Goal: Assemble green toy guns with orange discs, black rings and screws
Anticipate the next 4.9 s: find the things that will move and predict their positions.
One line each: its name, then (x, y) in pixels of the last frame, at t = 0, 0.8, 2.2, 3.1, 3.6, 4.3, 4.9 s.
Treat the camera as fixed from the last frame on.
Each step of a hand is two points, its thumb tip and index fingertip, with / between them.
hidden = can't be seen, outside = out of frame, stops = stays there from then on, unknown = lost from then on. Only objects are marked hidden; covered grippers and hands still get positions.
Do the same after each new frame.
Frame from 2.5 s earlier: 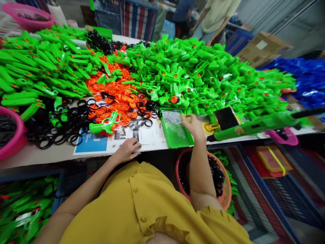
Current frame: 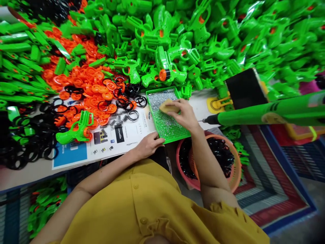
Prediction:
tan sponge block: (169, 107) (175, 111) (180, 116) (156, 105) (168, 133) (166, 124) (172, 121)
right hand: (165, 113)/(162, 107) (172, 119)/(169, 112) (179, 122)/(176, 115) (157, 110)/(155, 107) (173, 135)/(170, 137) (170, 129)/(164, 127) (175, 125)/(170, 126)

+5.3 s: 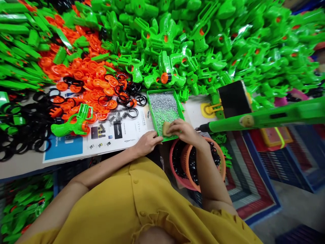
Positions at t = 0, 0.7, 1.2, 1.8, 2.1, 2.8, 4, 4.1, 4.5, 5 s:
tan sponge block: (167, 129) (168, 127) (160, 115) (168, 124) (165, 117) (172, 127) (168, 126) (167, 126) (179, 121) (172, 125)
right hand: (171, 131)/(167, 133) (169, 129)/(169, 124) (162, 120)/(158, 115) (168, 128)/(163, 131) (166, 122)/(161, 124) (175, 129)/(171, 129) (171, 130)/(168, 123) (172, 130)/(169, 122) (183, 125)/(180, 116) (175, 129)/(166, 130)

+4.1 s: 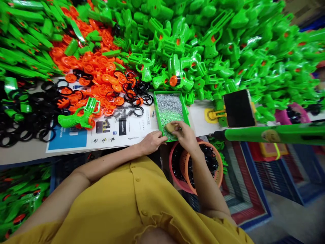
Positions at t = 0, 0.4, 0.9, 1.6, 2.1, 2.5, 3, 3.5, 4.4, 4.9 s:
tan sponge block: (171, 127) (184, 124) (176, 127) (175, 119) (167, 120) (167, 131) (165, 114) (169, 127) (171, 127) (169, 118)
right hand: (176, 132)/(173, 123) (187, 128)/(185, 118) (178, 131)/(170, 131) (175, 123)/(172, 119) (169, 126)/(165, 121) (171, 133)/(165, 134) (166, 116)/(163, 110) (170, 129)/(164, 126) (170, 132)/(167, 127) (171, 123)/(168, 119)

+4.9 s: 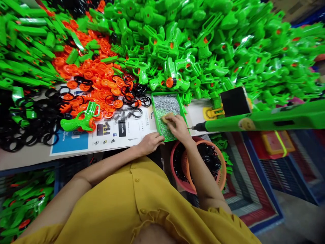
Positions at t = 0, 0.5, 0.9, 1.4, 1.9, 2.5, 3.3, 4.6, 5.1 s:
tan sponge block: (167, 119) (169, 120) (166, 126) (170, 129) (172, 128) (176, 127) (179, 127) (176, 127) (169, 129)
right hand: (170, 123)/(167, 120) (169, 126)/(166, 121) (170, 130)/(165, 128) (172, 134)/(168, 134) (175, 132)/(171, 129) (181, 131)/(177, 125) (180, 129)/(180, 120) (180, 130)/(176, 123) (172, 132)/(169, 126)

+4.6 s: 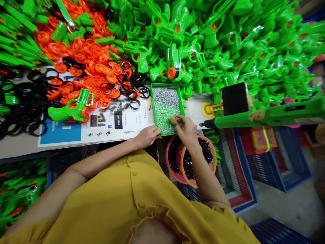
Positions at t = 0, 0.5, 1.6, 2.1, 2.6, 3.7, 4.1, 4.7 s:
tan sponge block: (175, 121) (168, 122) (166, 110) (167, 121) (165, 113) (171, 124) (162, 125) (163, 116)
right hand: (179, 124)/(175, 116) (171, 126)/(167, 119) (168, 116)/(161, 113) (170, 124)/(164, 120) (169, 117)/(164, 113) (177, 127)/(169, 125) (168, 129)/(160, 129) (167, 119)/(160, 116)

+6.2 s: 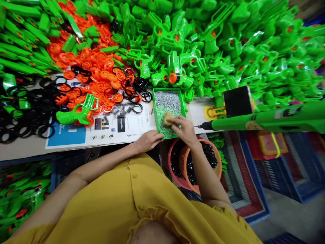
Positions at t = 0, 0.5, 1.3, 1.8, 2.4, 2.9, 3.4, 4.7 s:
tan sponge block: (169, 119) (174, 121) (172, 120) (176, 126) (175, 129) (176, 128) (173, 129) (174, 126)
right hand: (173, 123)/(166, 119) (177, 126)/(170, 121) (174, 126)/(167, 123) (179, 130)/(173, 128) (179, 133)/(171, 131) (179, 132)/(171, 130) (179, 132)/(171, 131) (179, 130)/(172, 128)

